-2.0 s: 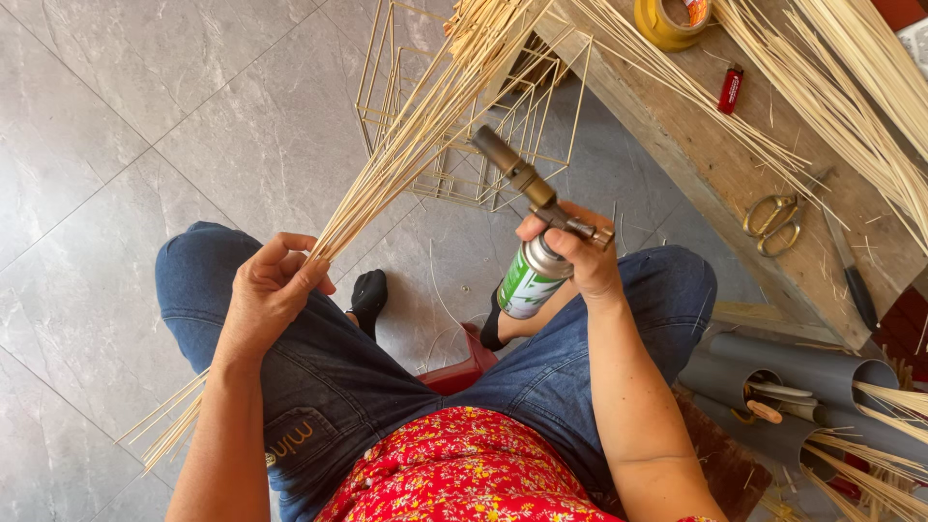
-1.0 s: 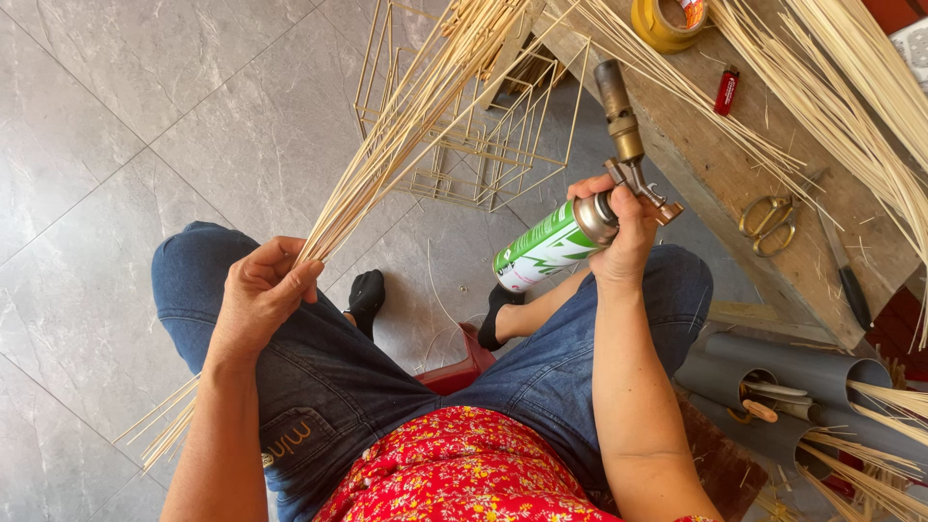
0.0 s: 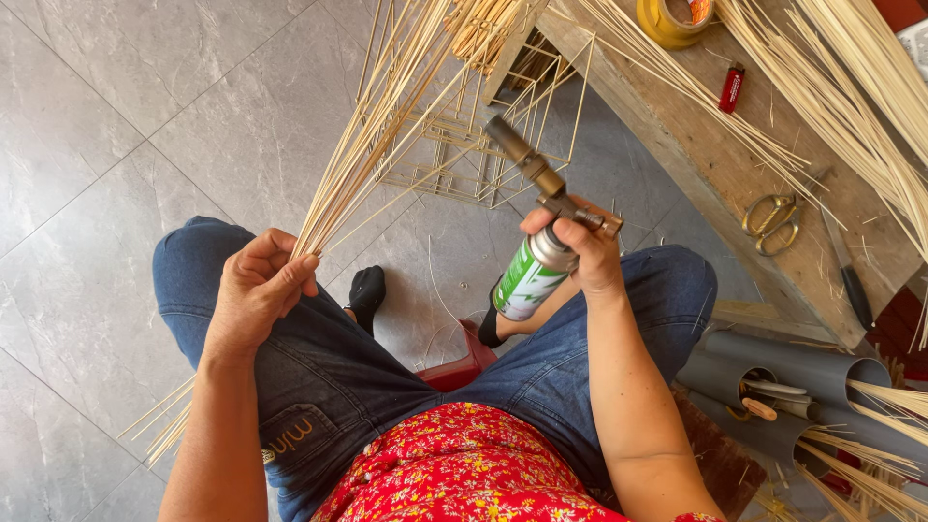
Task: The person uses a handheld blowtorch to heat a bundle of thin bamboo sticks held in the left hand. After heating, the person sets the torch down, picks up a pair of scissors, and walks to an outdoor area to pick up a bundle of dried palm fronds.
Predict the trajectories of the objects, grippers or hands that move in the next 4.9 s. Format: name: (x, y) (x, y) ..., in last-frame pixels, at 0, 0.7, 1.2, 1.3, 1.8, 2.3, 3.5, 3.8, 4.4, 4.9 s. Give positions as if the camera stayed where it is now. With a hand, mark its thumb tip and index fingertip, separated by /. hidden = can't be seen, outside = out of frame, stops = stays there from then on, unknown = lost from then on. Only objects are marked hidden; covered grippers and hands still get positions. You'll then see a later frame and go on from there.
blowtorch with green and white gas canister: (551, 249) (531, 270) (549, 254) (534, 270) (574, 233) (553, 244) (587, 219) (583, 226) (597, 212) (536, 269)
bundle of thin bamboo sticks: (339, 180) (335, 180) (353, 181) (357, 179) (360, 179) (369, 176) (391, 185) (394, 187) (402, 190) (392, 180)
left hand: (312, 257)/(312, 257) (312, 255)/(311, 251) (323, 253)/(321, 258) (320, 250)/(325, 254) (319, 252)/(325, 248) (322, 254)/(322, 245) (331, 263)/(330, 249) (333, 262)/(332, 248) (336, 263)/(336, 251) (328, 252)/(334, 243)
right hand: (559, 225)/(540, 223) (531, 253)/(514, 249) (564, 233)/(542, 224) (540, 251)/(522, 247) (600, 208)/(578, 203) (569, 221)/(547, 214) (617, 194)/(595, 186) (611, 201)/(588, 194) (627, 185)/(606, 179) (544, 250)/(525, 244)

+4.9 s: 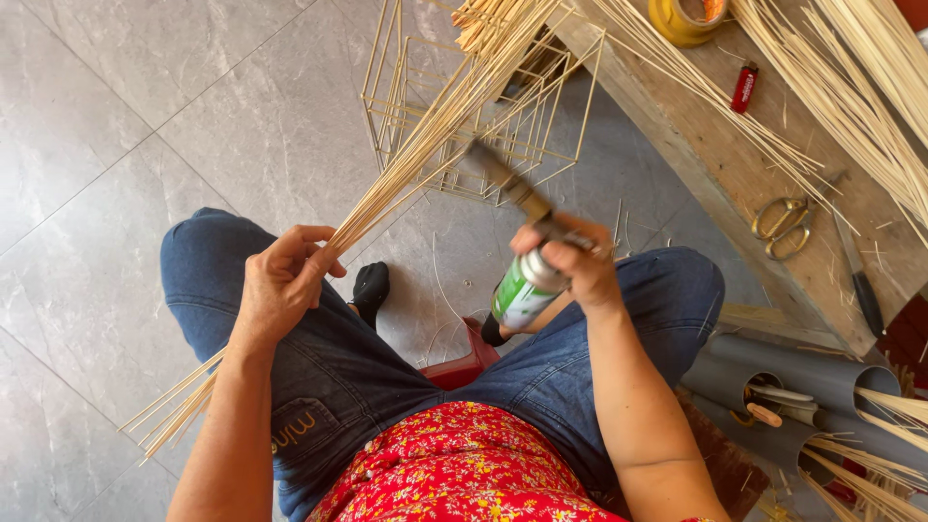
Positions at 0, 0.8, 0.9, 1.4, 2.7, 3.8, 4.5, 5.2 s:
blowtorch with green and white gas canister: (541, 268) (508, 287) (499, 292) (547, 256) (560, 225) (566, 239) (543, 248) (541, 254)
bundle of thin bamboo sticks: (397, 175) (374, 174) (373, 178) (368, 144) (601, 145) (430, 73) (430, 92) (418, 85)
left hand: (332, 246)/(338, 237) (327, 243)/(319, 241) (329, 243)/(321, 237) (335, 220)/(329, 198) (452, 250)/(458, 242) (378, 176)/(384, 166) (383, 179)/(395, 177) (378, 176)/(390, 179)
right hand: (549, 249)/(531, 243) (512, 267)/(496, 263) (496, 276)/(481, 273) (568, 230)/(545, 225) (592, 202)/(558, 197) (581, 215)/(559, 209) (546, 225)/(529, 221) (543, 230)/(528, 228)

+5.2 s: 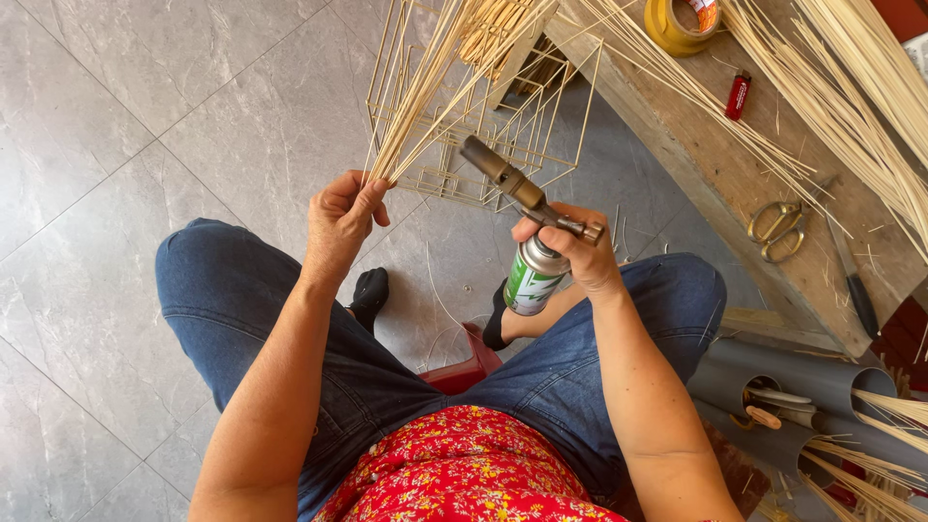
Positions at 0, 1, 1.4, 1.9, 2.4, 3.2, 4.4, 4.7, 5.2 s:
blowtorch with green and white gas canister: (542, 257) (587, 216) (620, 209) (592, 218) (595, 234) (620, 198) (647, 200) (702, 194) (726, 196)
bundle of thin bamboo sticks: (420, 93) (469, 107) (443, 88) (474, 100) (490, 100) (509, 112) (491, 100) (506, 108) (526, 119)
left hand: (382, 181)/(393, 185) (396, 197)/(413, 214) (383, 189)/(397, 190) (396, 196)/(403, 191) (398, 199)/(400, 184) (402, 203)/(404, 184) (396, 201)/(399, 191) (398, 206)/(403, 197) (404, 212)/(408, 202)
right hand: (544, 234)/(528, 232) (618, 188)/(592, 186) (662, 186)/(632, 182) (618, 192)/(594, 187) (619, 210)/(591, 203) (658, 172)/(635, 166) (693, 172)/(663, 171) (764, 171)/(726, 165) (789, 175)/(750, 166)

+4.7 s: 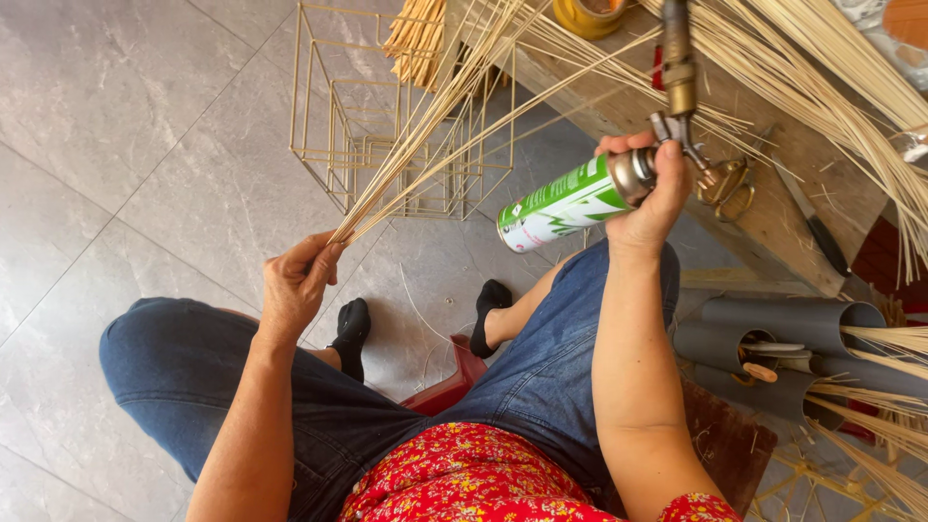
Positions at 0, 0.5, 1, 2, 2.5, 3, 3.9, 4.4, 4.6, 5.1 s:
blowtorch with green and white gas canister: (624, 177) (644, 176) (615, 158) (634, 154) (582, 202) (492, 271) (492, 243) (475, 254) (492, 238) (507, 229)
bundle of thin bamboo sticks: (425, 128) (448, 133) (445, 138) (447, 135) (405, 118) (357, 127) (320, 141) (348, 139) (343, 138) (321, 139)
left hand: (338, 244)/(343, 234) (346, 248)/(350, 237) (345, 248)/(344, 233) (344, 245)/(344, 230) (332, 238)/(334, 224) (331, 228)/(346, 216) (326, 222)/(350, 222) (340, 223)/(364, 222) (332, 223)/(360, 236) (319, 225)/(344, 247)
right hand: (674, 145)/(641, 145) (696, 146)/(661, 142) (654, 121)/(626, 120) (687, 119)/(662, 104) (615, 172)/(585, 170) (482, 247)/(471, 249) (499, 210)/(482, 214) (475, 222)/(462, 226) (504, 206)/(484, 211) (523, 194)/(502, 199)

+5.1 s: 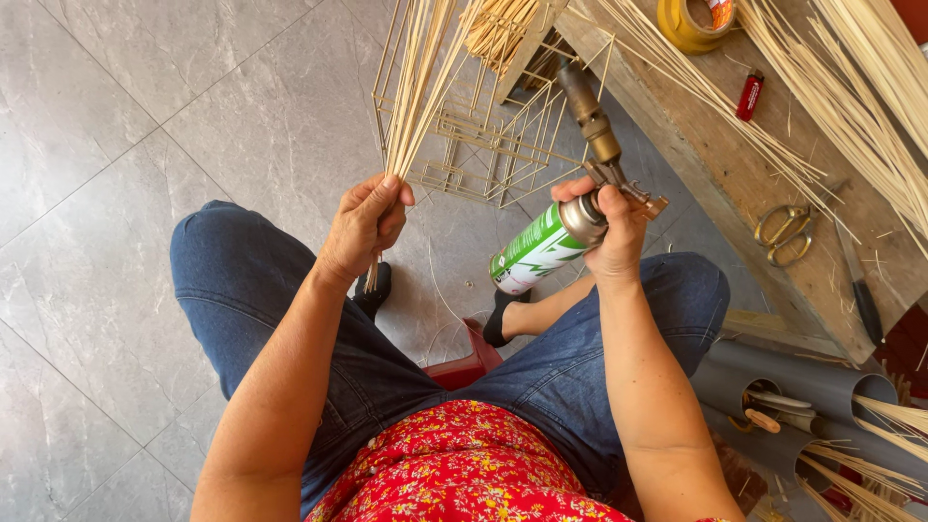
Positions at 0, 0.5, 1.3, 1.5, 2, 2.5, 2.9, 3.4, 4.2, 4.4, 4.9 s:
blowtorch with green and white gas canister: (579, 222) (593, 212) (513, 247) (509, 242) (526, 268) (525, 240) (533, 242) (584, 221) (581, 206) (635, 183) (631, 193)
bundle of thin bamboo sticks: (415, 90) (445, 100) (521, 92) (539, 93) (501, 63) (355, 176) (385, 74) (337, 88) (382, 119) (377, 122) (349, 113)
left hand: (391, 176)/(409, 204) (396, 190)/(407, 222) (478, 227)/(483, 232) (474, 239)/(481, 226) (515, 227)/(561, 180) (409, 191)/(394, 178) (316, 151)/(328, 167) (278, 201)/(288, 200) (306, 208)/(309, 204) (303, 208)/(309, 207) (291, 199)/(300, 213)
right hand: (607, 190)/(579, 191) (629, 186)/(599, 183) (521, 213)/(489, 183) (505, 208)/(489, 214) (476, 212)/(481, 189) (494, 226)/(505, 212) (512, 233)/(524, 222) (606, 187)/(583, 187) (612, 176)/(584, 172) (682, 155)/(647, 150) (672, 161)/(640, 162)

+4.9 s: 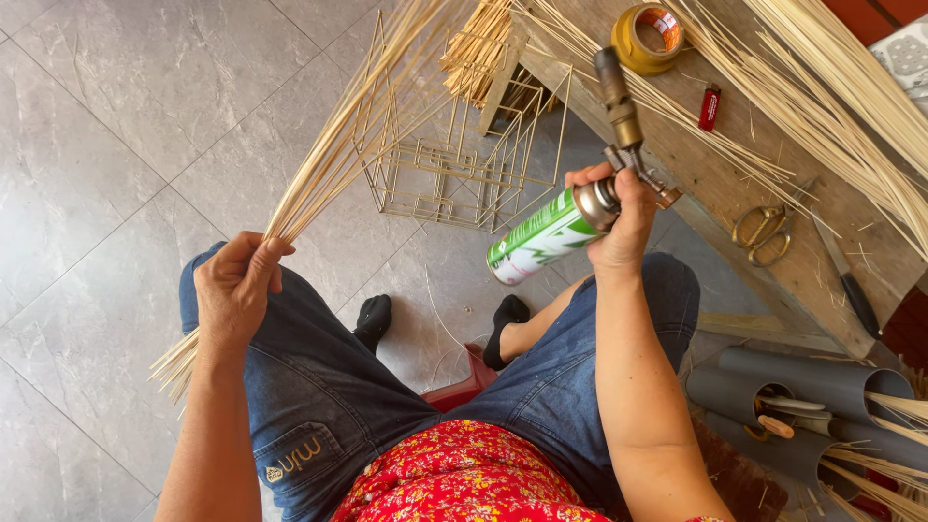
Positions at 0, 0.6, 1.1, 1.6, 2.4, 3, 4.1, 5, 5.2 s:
blowtorch with green and white gas canister: (593, 206) (544, 226) (497, 280) (557, 212) (542, 220) (591, 214) (537, 208) (521, 196) (519, 196)
bundle of thin bamboo sticks: (328, 157) (321, 162) (338, 160) (351, 166) (358, 170) (271, 111) (427, 180) (385, 173) (385, 174)
left hand: (279, 238)/(289, 250) (278, 240)/(287, 253) (295, 238)/(291, 237) (299, 238)/(298, 242) (308, 236)/(302, 229) (270, 209)/(277, 217) (453, 221)/(474, 218) (433, 214)/(457, 216) (434, 214)/(459, 215)
right hand: (626, 174)/(599, 177) (565, 194)/(544, 198) (492, 262)/(477, 260) (585, 181)/(564, 182) (572, 191)/(548, 191) (625, 187)/(604, 187) (567, 174)/(548, 172) (577, 186)/(596, 178) (575, 187)/(595, 181)

